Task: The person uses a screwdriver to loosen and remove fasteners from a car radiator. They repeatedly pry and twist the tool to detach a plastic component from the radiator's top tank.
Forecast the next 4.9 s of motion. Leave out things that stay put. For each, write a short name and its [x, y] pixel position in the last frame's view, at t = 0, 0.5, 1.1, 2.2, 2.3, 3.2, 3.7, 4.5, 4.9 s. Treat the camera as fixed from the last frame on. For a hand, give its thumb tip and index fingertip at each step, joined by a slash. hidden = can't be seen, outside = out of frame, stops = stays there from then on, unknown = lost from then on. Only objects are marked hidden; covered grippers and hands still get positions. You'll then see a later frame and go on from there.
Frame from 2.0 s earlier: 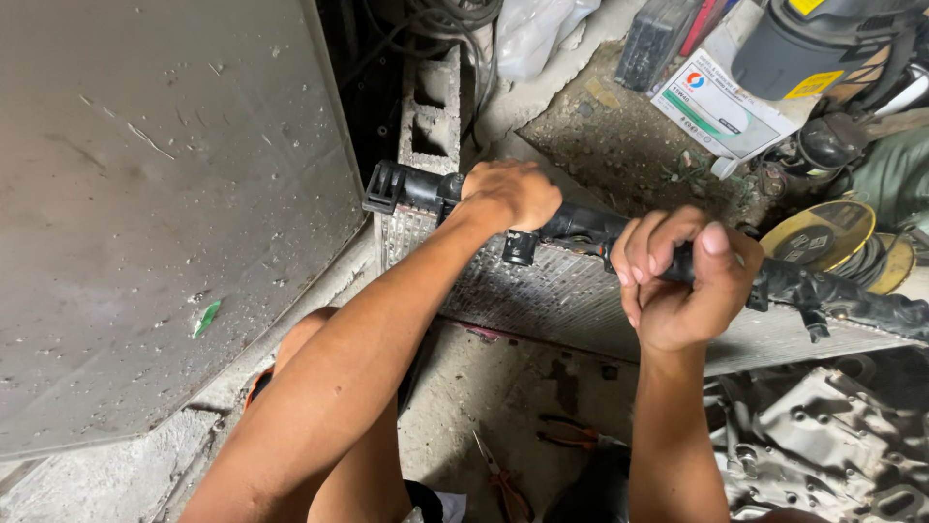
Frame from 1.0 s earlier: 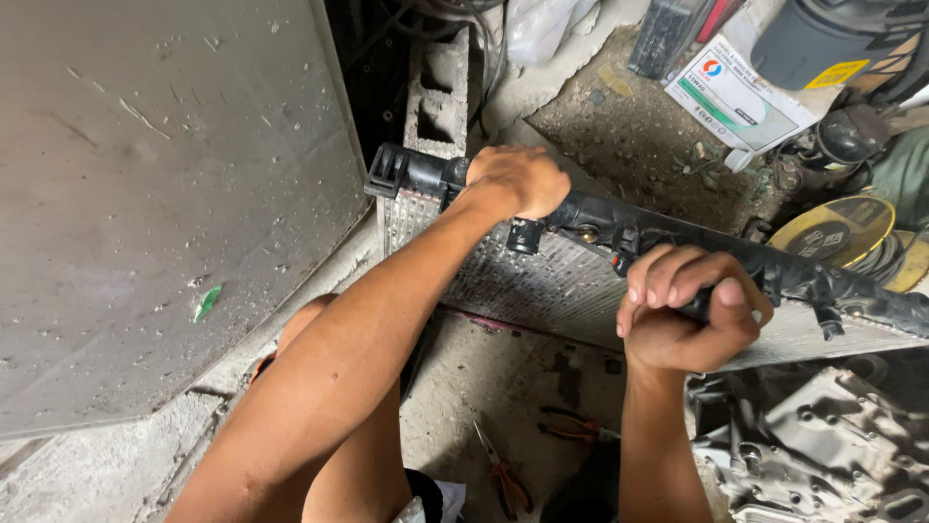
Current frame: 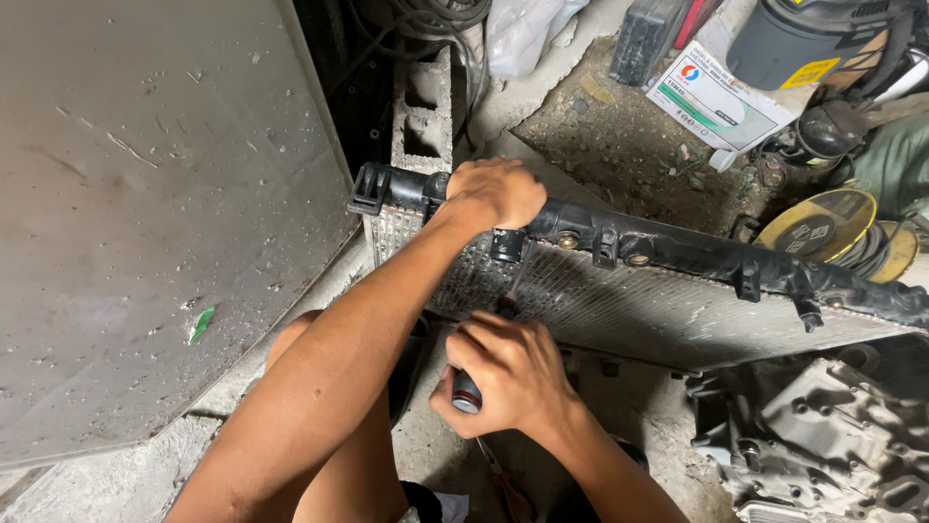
black and red screwdriver: [479, 363] [632, 226] [591, 121] [597, 204] [601, 225] [553, 245] [499, 318] [505, 333] [562, 364]
car radiator with black plastic tank: [610, 286] [610, 283] [586, 257] [584, 279] [581, 282] [585, 258] [580, 265] [612, 273] [626, 280]
left hand: [529, 194]/[517, 202] [529, 184]/[517, 194] [505, 157]/[496, 162] [524, 180]/[512, 183] [523, 183]/[511, 188] [513, 164]/[503, 177] [506, 167]/[491, 189] [528, 177]/[518, 185] [536, 178]/[527, 185]
right hand: [448, 375]/[470, 368] [611, 224]/[647, 195] [578, 98]/[615, 79] [572, 197]/[605, 178] [580, 216]/[611, 198] [524, 243]/[568, 221] [467, 324]/[493, 307] [494, 347]/[488, 338] [534, 345]/[535, 341]

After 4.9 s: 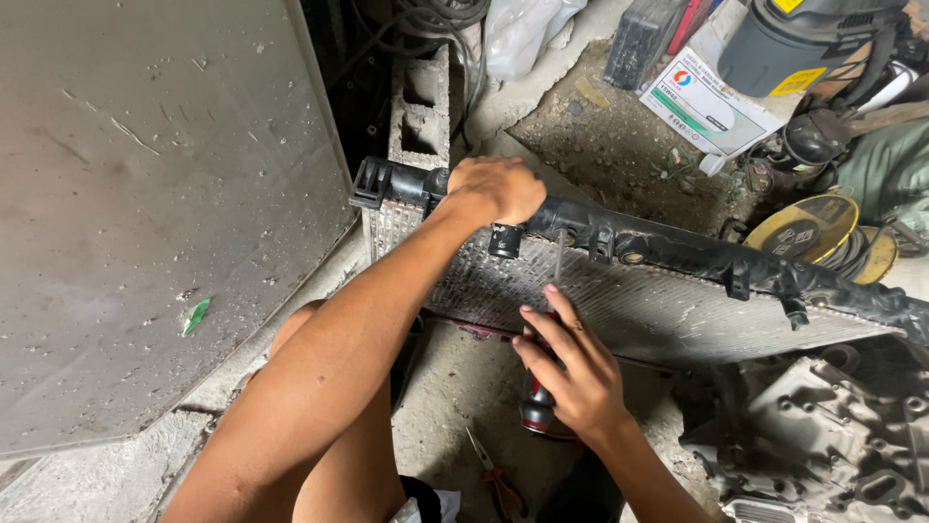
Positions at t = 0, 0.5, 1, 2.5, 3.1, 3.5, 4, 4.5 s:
black and red screwdriver: [544, 360] [672, 306] [784, 212] [733, 123] [751, 150] [743, 149] [713, 126] [686, 116]
car radiator with black plastic tank: [607, 283] [613, 290] [653, 281] [734, 272] [707, 284] [701, 280] [700, 263] [716, 280]
left hand: [525, 187]/[517, 193] [530, 197]/[520, 206] [572, 188]/[552, 193] [605, 169]/[580, 172] [615, 173]/[580, 179] [595, 173]/[565, 190] [594, 156]/[573, 162] [586, 166]/[567, 172]
right hand: [519, 343]/[520, 339] [652, 287]/[696, 290] [928, 170]/[814, 169] [831, 48]/[777, 70] [851, 70]/[773, 99] [845, 88]/[776, 101] [795, 48]/[752, 68] [777, 0]/[724, 40]

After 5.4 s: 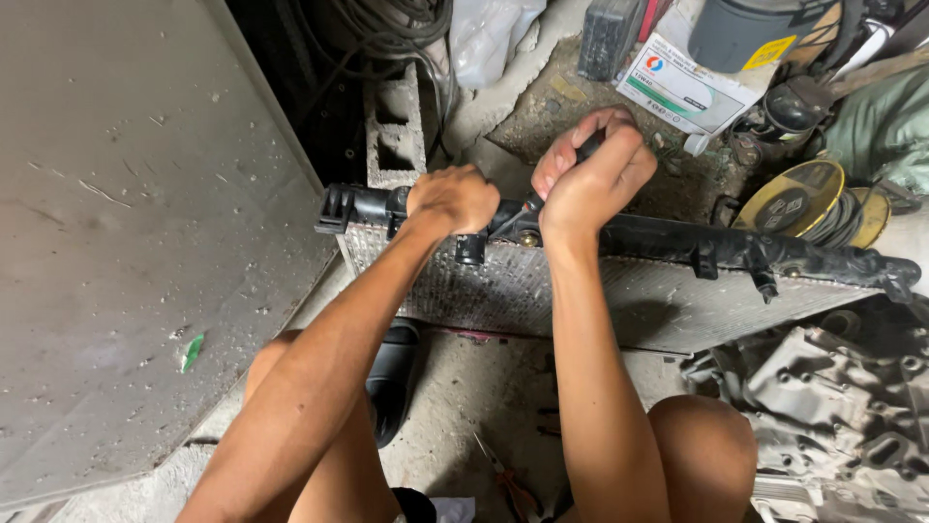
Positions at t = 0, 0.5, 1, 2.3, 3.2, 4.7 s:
black and red screwdriver: [552, 189] [560, 143] [575, 167] [607, 152] [642, 302] [668, 234]
car radiator with black plastic tank: [607, 283] [629, 273] [632, 269] [642, 272] [701, 240] [671, 270]
left hand: [481, 190]/[474, 192] [496, 190]/[484, 197] [492, 187]/[480, 188] [540, 186]/[525, 190] [573, 240]/[576, 168] [543, 268]/[551, 186]
right hand: [618, 121]/[583, 144] [622, 57]/[592, 87] [654, 89]/[617, 116] [650, 75]/[621, 105] [669, 263]/[656, 277] [735, 218]/[703, 234]

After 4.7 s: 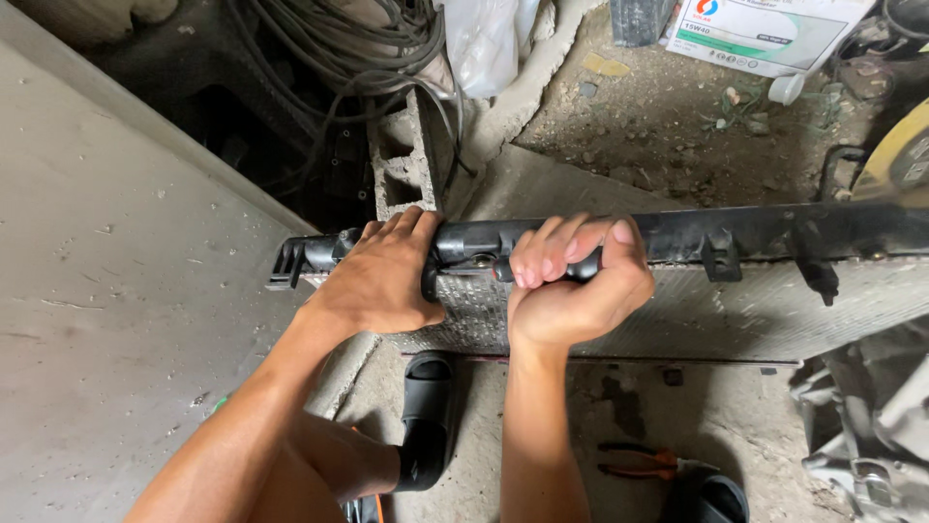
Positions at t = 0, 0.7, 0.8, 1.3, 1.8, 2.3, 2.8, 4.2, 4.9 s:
black and red screwdriver: [530, 269] [512, 243] [510, 229] [523, 245] [533, 314] [519, 235] [514, 205] [505, 206] [553, 236]
car radiator with black plastic tank: [613, 299] [627, 285] [612, 285] [632, 300] [631, 290] [628, 296] [618, 297] [615, 306] [643, 300]
left hand: [436, 318]/[435, 218] [444, 200]/[434, 235] [442, 203]/[436, 231] [449, 220]/[444, 235] [458, 214]/[448, 239] [463, 220]/[451, 236] [462, 218]/[452, 234] [454, 222]/[442, 229] [461, 217]/[445, 231]
right hand: [624, 231]/[583, 261] [596, 212]/[555, 241] [584, 178]/[543, 206] [618, 204]/[553, 218] [630, 319]/[562, 344] [605, 178]/[558, 213] [593, 121]/[544, 167] [582, 119]/[541, 165] [650, 176]/[600, 215]

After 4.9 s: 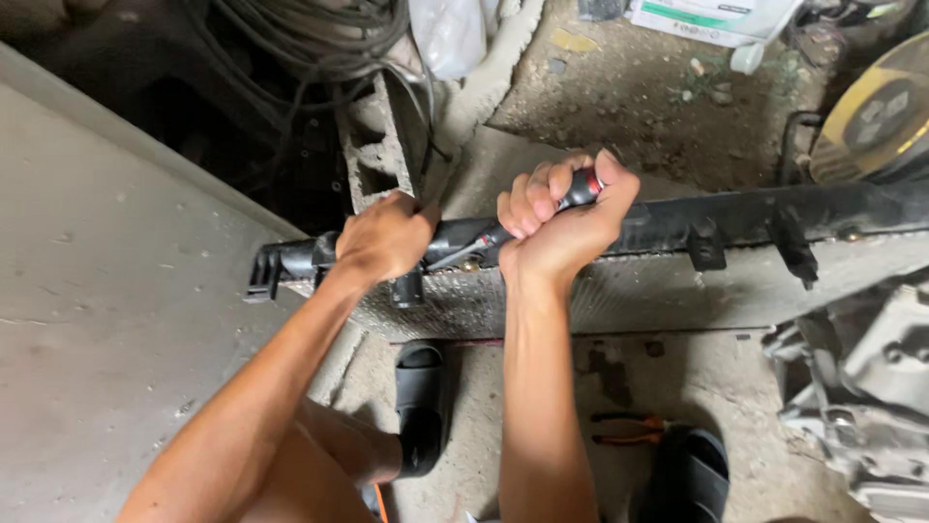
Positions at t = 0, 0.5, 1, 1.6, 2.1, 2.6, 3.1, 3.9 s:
black and red screwdriver: [520, 221] [491, 193] [520, 221] [522, 201] [515, 195] [536, 226] [523, 262] [491, 247]
car radiator with black plastic tank: [610, 276] [600, 276] [606, 278] [603, 276] [603, 275] [608, 283] [627, 289] [593, 279]
left hand: [430, 206]/[415, 221] [431, 209]/[423, 208] [433, 212]/[429, 217] [439, 215]/[432, 230] [431, 202]/[431, 212] [427, 215]/[434, 225] [428, 213]/[435, 217] [426, 213]/[437, 211]
right hand: [608, 159]/[563, 198] [564, 97]/[526, 143] [598, 141]/[563, 184] [599, 122]/[563, 163] [589, 114]/[557, 155] [622, 158]/[584, 200] [610, 223]/[564, 259] [545, 191]/[511, 235]

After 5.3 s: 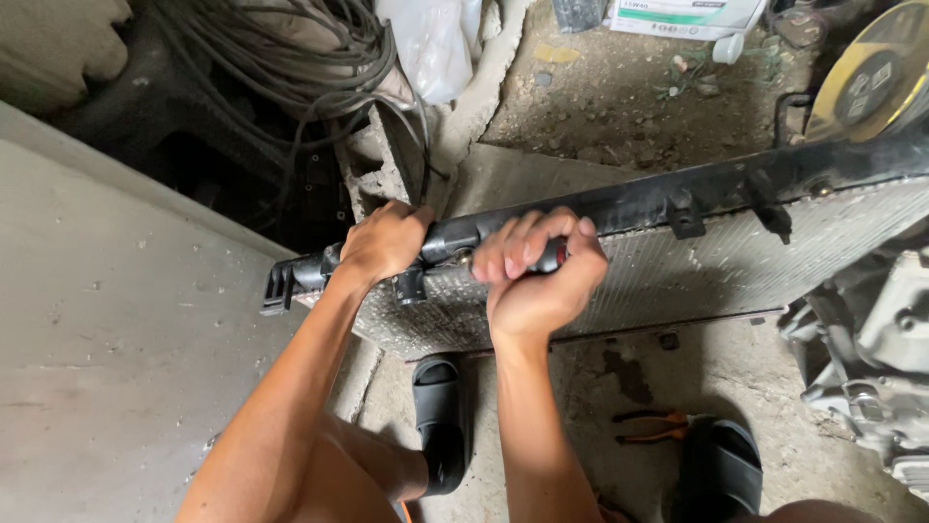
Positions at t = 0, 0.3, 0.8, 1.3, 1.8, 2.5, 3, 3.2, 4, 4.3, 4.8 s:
black and red screwdriver: [508, 261] [511, 250] [487, 206] [507, 257] [486, 213] [482, 241] [475, 207] [485, 223] [480, 288] [317, 297] [298, 279]
car radiator with black plastic tank: [607, 269] [605, 269] [592, 274] [601, 275] [591, 274] [587, 276] [589, 277] [586, 271] [507, 297] [476, 307] [471, 306]
left hand: [422, 223]/[430, 226] [420, 227]/[430, 225] [420, 223]/[428, 224] [419, 226]/[427, 230] [422, 220]/[427, 224] [422, 221]/[420, 227] [422, 212]/[409, 225] [423, 212]/[421, 221] [404, 226]/[402, 241] [376, 234]/[390, 246] [380, 248]/[381, 236]
right hand: [590, 228]/[538, 257] [589, 204]/[546, 237] [558, 121]/[520, 160] [586, 209]/[543, 241] [547, 131]/[516, 173] [554, 180]/[513, 217] [532, 119]/[503, 161] [555, 141]/[520, 179] [568, 231]/[518, 280] [302, 224]/[332, 269] [267, 215]/[303, 253]

